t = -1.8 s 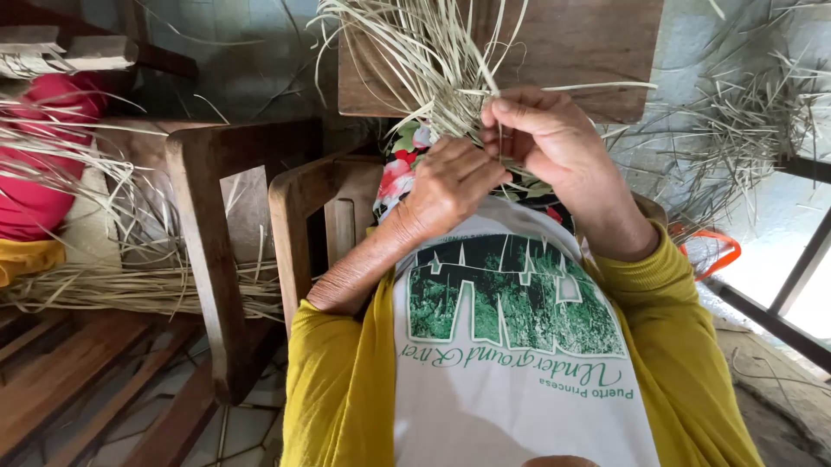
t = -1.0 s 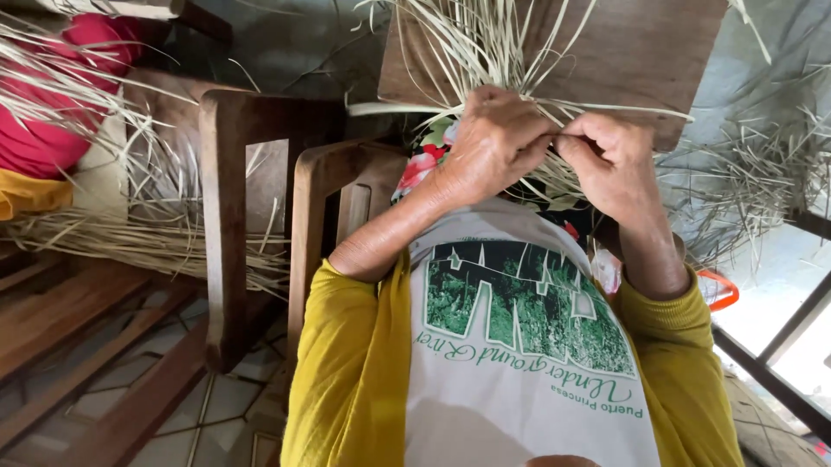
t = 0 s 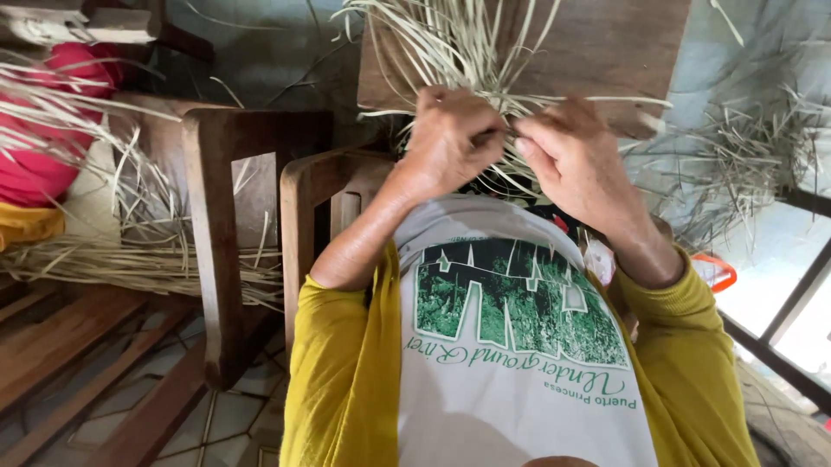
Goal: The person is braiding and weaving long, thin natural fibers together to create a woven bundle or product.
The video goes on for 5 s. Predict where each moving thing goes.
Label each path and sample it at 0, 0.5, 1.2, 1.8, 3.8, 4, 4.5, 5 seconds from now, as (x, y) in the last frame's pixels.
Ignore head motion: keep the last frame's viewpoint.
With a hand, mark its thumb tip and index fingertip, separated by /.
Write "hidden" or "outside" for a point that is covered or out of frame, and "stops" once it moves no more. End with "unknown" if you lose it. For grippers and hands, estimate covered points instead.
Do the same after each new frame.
partly woven bundle of pale fibers: (483, 101) (477, 112) (469, 110) (483, 101) (474, 101) (479, 103) (472, 108) (471, 107)
left hand: (489, 131)/(494, 148) (469, 119)/(471, 137) (368, 57)/(359, 23) (470, 77)/(492, 96) (449, 97)/(448, 109) (460, 94)/(458, 98) (457, 102)/(448, 113) (453, 108)/(453, 107)
right hand: (519, 144)/(522, 135) (545, 162)/(541, 169) (656, 178)/(655, 172) (509, 203)/(517, 208) unknown

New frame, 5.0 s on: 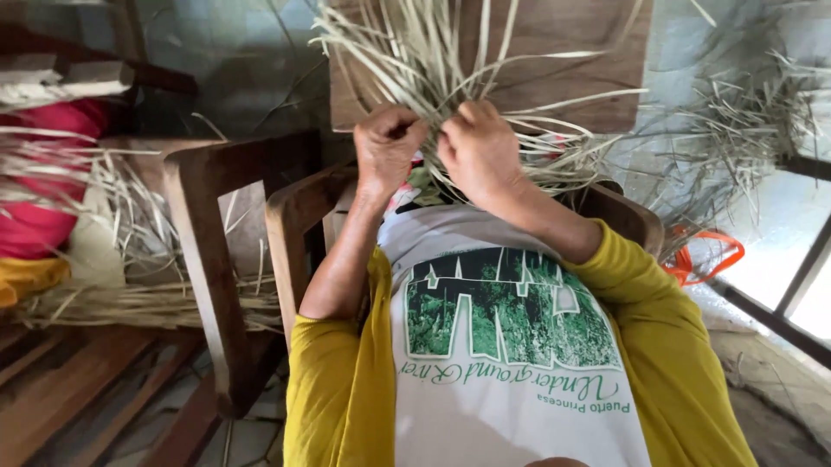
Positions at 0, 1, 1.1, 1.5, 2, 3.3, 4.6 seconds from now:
partly woven bundle of pale fibers: (439, 119) (439, 130) (438, 130) (439, 130) (445, 130) (449, 129) (456, 124)
left hand: (421, 122)/(420, 122) (420, 124)/(419, 129) (423, 122)/(416, 127) (426, 121)/(426, 136) (432, 123)/(435, 131) (430, 117)/(416, 138) (423, 143)/(417, 171)
right hand: (442, 137)/(451, 137) (421, 109)/(420, 108) (421, 105)/(422, 109) (426, 120)/(426, 123) (418, 96)/(421, 103) (636, 49)/(789, 24) (456, 170)/(471, 166)

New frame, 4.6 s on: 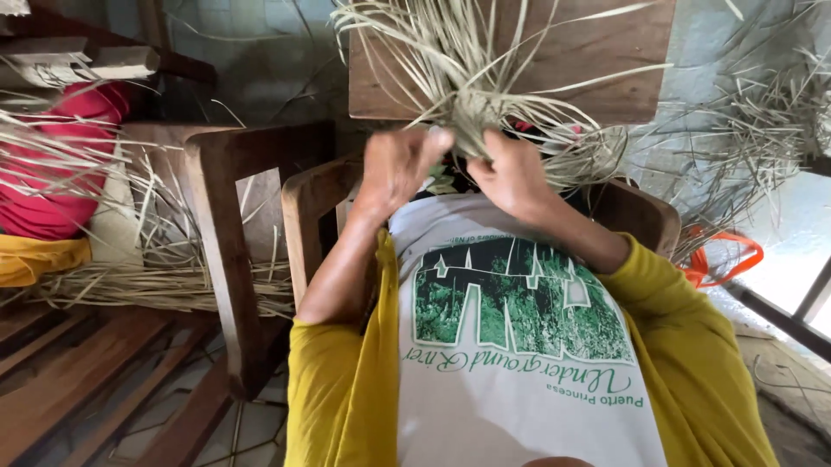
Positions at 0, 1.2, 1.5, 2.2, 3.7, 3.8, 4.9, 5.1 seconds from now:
partly woven bundle of pale fibers: (473, 114) (482, 138) (498, 127) (499, 73) (497, 65) (500, 66) (509, 72) (507, 67)
left hand: (439, 131)/(432, 160) (403, 27)/(404, 55) (483, 127)/(466, 130) (461, 86)/(411, 105) (483, 52)/(452, 85) (485, 50)/(454, 88) (495, 79)/(449, 98) (496, 79)/(446, 95)
right hand: (470, 161)/(486, 158) (490, 171)/(493, 174) (461, 171)/(501, 177) (549, 66)/(535, 45) (495, 66)/(509, 62) (497, 97)/(505, 77) (496, 77)/(511, 72) (504, 74)/(515, 63)

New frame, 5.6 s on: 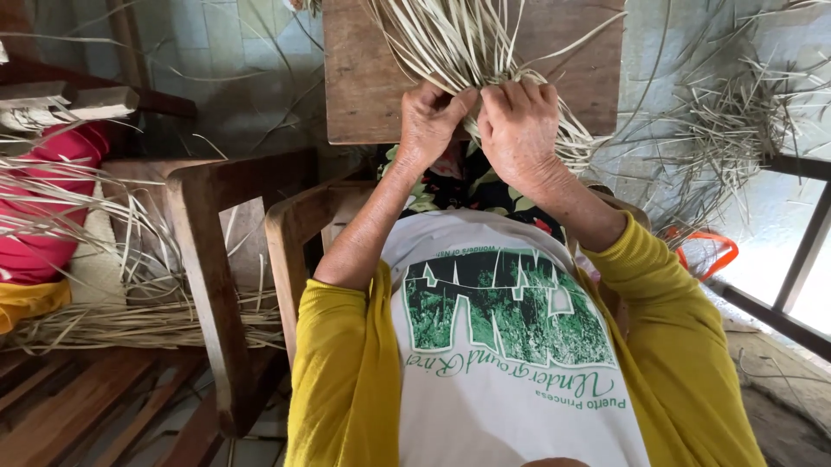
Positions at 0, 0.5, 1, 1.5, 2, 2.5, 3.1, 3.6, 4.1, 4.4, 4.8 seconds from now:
partly woven bundle of pale fibers: (480, 86) (479, 84) (480, 99) (487, 92) (489, 85) (496, 84) (492, 88) (485, 78) (464, 83) (454, 85) (462, 84)
left hand: (472, 91)/(468, 95) (468, 86)/(429, 111) (450, 81)/(407, 112) (474, 94)/(471, 106) (477, 90)/(470, 90) (475, 80)/(473, 77) (474, 87)/(463, 72) (467, 86)/(462, 73) (455, 100)/(443, 81) (448, 100)/(438, 88) (463, 97)/(454, 86)
right hand: (488, 99)/(490, 96) (482, 95)/(487, 105) (488, 134)/(485, 147) (486, 137)/(488, 134) (489, 91)/(493, 90) (485, 102)/(492, 108) (477, 122)/(488, 127) (467, 108)/(472, 112) (542, 51)/(535, 45) outside (457, 58)/(450, 58)

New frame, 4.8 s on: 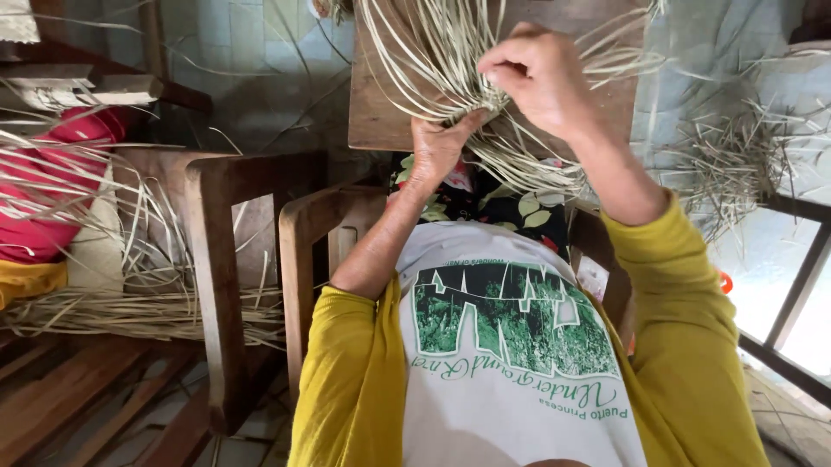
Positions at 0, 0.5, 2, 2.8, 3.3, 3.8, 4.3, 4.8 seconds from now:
partly woven bundle of pale fibers: (488, 96) (486, 92) (502, 84) (500, 90) (503, 90) (498, 92) (493, 95) (497, 106)
left hand: (488, 109)/(480, 97) (495, 109)/(486, 93) (486, 91)/(474, 83) (432, 123)/(422, 122) (459, 99)/(446, 88) (444, 105)/(429, 123) (470, 114)/(461, 109) (473, 121)/(471, 108)
right hand: (486, 70)/(480, 70) (465, 68)/(475, 77) (491, 123)/(495, 120) (464, 129)/(490, 127) (476, 122)/(495, 137) (470, 121)/(491, 135) (471, 128)/(490, 138) (496, 122)/(500, 94)

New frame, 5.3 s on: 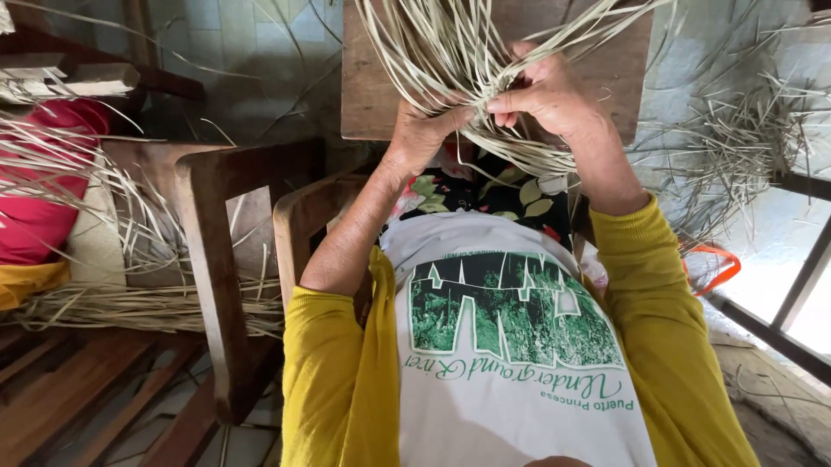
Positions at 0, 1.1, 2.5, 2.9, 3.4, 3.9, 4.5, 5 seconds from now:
partly woven bundle of pale fibers: (491, 91) (486, 84) (491, 90) (493, 88) (499, 83) (497, 81) (503, 72) (509, 78)
left hand: (473, 109)/(471, 100) (471, 108)/(479, 95) (454, 121)/(458, 103) (453, 116)/(463, 104) (469, 104)/(467, 93) (467, 111)/(471, 115) (455, 112)/(459, 125) (459, 105)/(451, 128)
right hand: (487, 106)/(499, 65) (486, 97)/(488, 92) (485, 93)/(507, 46) (489, 91)/(513, 41) (480, 93)/(499, 57) (485, 95)/(527, 11) (445, 107)/(453, 91) (466, 139)/(468, 137)

